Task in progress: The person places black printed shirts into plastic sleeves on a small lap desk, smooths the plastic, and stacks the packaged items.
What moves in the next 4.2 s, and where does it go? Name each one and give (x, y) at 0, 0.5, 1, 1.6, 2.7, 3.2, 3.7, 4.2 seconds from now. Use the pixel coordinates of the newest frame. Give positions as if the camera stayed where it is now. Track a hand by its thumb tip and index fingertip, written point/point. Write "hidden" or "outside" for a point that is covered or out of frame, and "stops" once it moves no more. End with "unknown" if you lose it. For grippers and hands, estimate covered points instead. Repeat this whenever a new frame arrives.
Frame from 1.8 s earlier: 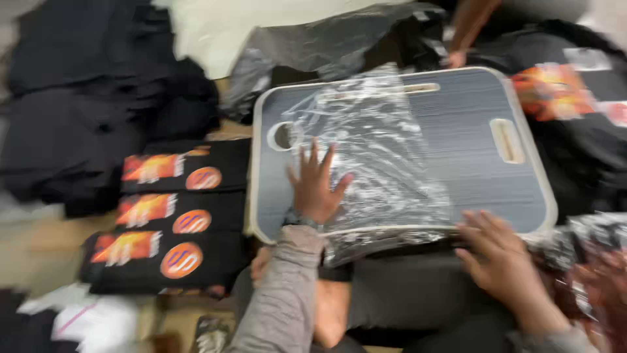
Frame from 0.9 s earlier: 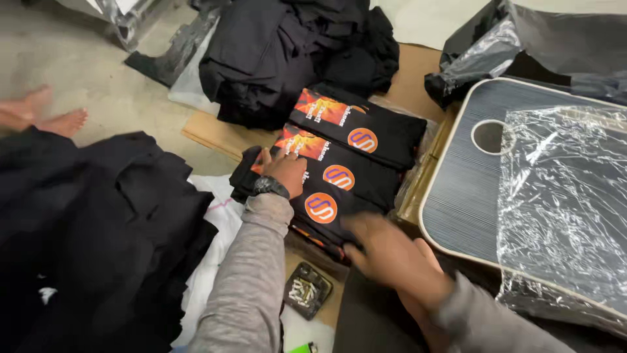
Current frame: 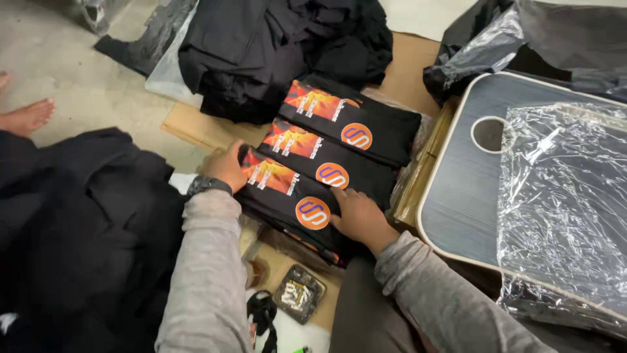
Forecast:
left hand: (247, 180)/(243, 148) (419, 123)/(426, 119) (412, 138)/(408, 130) (408, 138)/(414, 135) (401, 144)/(413, 113) (403, 139)/(411, 108) (410, 164)/(401, 150) (398, 155)/(406, 138)
right hand: (330, 224)/(335, 197) (414, 273)/(406, 281) (384, 292)/(356, 296) (395, 306)/(377, 305) (403, 295)/(378, 300) (404, 294)/(376, 298) (400, 295)/(375, 300) (403, 295)/(375, 290)

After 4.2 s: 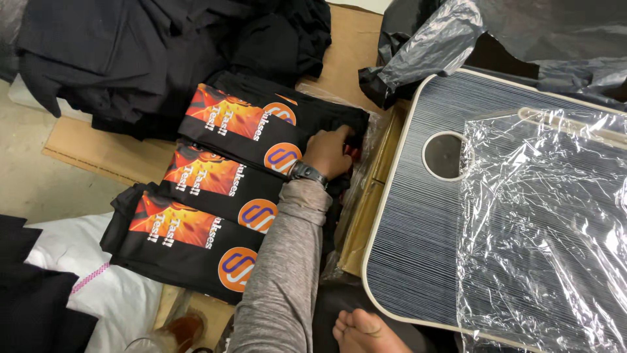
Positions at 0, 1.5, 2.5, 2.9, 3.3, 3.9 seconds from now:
folded black printed shirt: (263, 137) (276, 153) (256, 156) (256, 173) outside outside
left hand: (346, 162)/(354, 138) (256, 156)/(263, 134) (276, 153)/(285, 146) (244, 177)/(255, 165) outside outside
right hand: (363, 315)/(334, 309) (358, 295)/(349, 296) (310, 291)/(308, 249) (299, 196)/(299, 173) outside outside

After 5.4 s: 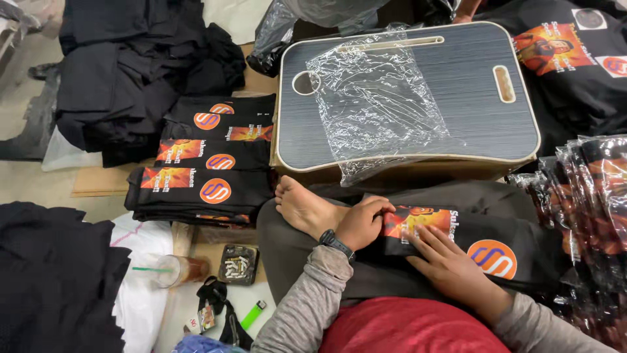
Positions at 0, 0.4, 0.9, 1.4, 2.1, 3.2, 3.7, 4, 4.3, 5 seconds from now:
clear plastic sleeve: (376, 104) (376, 104) (376, 104) (376, 104) (376, 104) (386, 120) (582, 23) (531, 104) (406, 120) (389, 138)
folded black printed shirt: (465, 245) (468, 245) (468, 248) (450, 248) (433, 237) (393, 177) (571, 137) (537, 98) (394, 111) (372, 145)
left hand: (381, 221)/(395, 215) (379, 219)/(392, 207) (407, 257)/(408, 234) (426, 240)/(424, 232) (390, 180)/(406, 180) (425, 205)/(425, 195) (543, 257)/(568, 222) (472, 265)/(470, 188) (337, 123)/(355, 106) (336, 122)/(339, 139)
right hand: (423, 269)/(410, 263) (421, 263)/(410, 257) (458, 255)/(436, 242) (475, 265)/(455, 253) (444, 247)/(442, 247) (411, 219)/(406, 201) unknown

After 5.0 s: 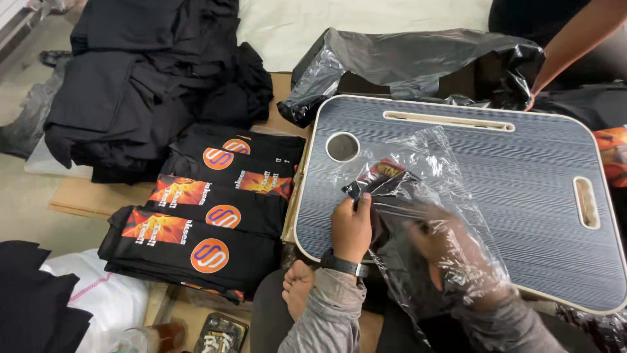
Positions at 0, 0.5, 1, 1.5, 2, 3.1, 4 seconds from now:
clear plastic sleeve: (423, 226) (446, 197) (438, 187) (440, 197) (432, 203) (423, 196) (433, 199)
folded black printed shirt: (407, 240) (439, 212) (434, 202) (434, 210) (431, 210) (423, 206) (427, 205)
left hand: (367, 201)/(366, 220) (395, 165)/(390, 179) (387, 149)/(368, 143) (381, 287)/(357, 244) (376, 283)/(360, 243) (379, 293)/(359, 243) (375, 276)/(342, 242)
right hand: (393, 226)/(398, 212) (453, 201)/(447, 172) (450, 287)/(432, 247) (410, 300)/(402, 262) (410, 294)/(401, 260) (462, 301)/(464, 264) (399, 263)/(414, 225)

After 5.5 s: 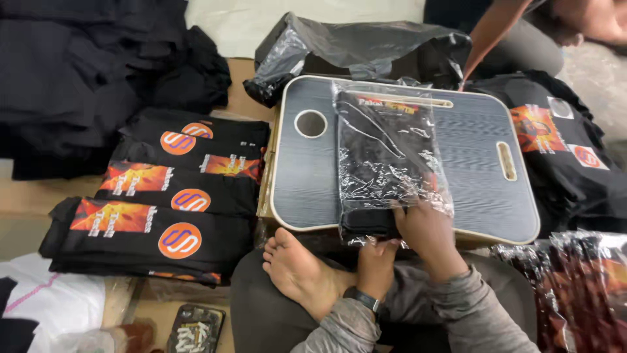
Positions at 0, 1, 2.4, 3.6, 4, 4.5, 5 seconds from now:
clear plastic sleeve: (390, 162) (391, 164) (393, 172) (388, 174) (391, 177) (425, 175) (431, 173)
folded black printed shirt: (387, 167) (388, 167) (393, 170) (388, 171) (390, 172) (426, 172) (433, 168)
left hand: (396, 245)/(392, 261) (393, 256)/(406, 254) (395, 253)/(394, 246) (401, 256)/(390, 238) (399, 252)/(390, 245) (409, 239)/(415, 241) (416, 259)/(418, 255)
right hand: (393, 209)/(409, 213) (434, 198)/(429, 161) (358, 228)/(365, 183) (393, 188)/(406, 159) (386, 210)/(412, 174) (406, 220)/(407, 190) (399, 235)/(405, 199)

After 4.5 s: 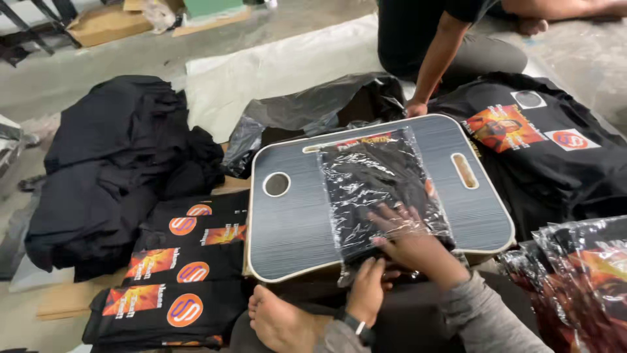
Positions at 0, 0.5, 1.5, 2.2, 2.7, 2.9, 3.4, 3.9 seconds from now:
left hand: (382, 265)/(389, 266) (388, 284)/(393, 280) (348, 274)/(348, 266) (339, 259)/(338, 260) (343, 252)/(332, 243) (341, 252)/(338, 248) (338, 254)/(339, 252) (374, 163)/(358, 146)
right hand: (376, 248)/(371, 218) (371, 264)/(368, 227) (456, 269)/(444, 262) (455, 251)/(452, 247) (454, 245)/(452, 232) (441, 252)/(435, 242) (420, 252)/(429, 242) (375, 158)/(383, 138)

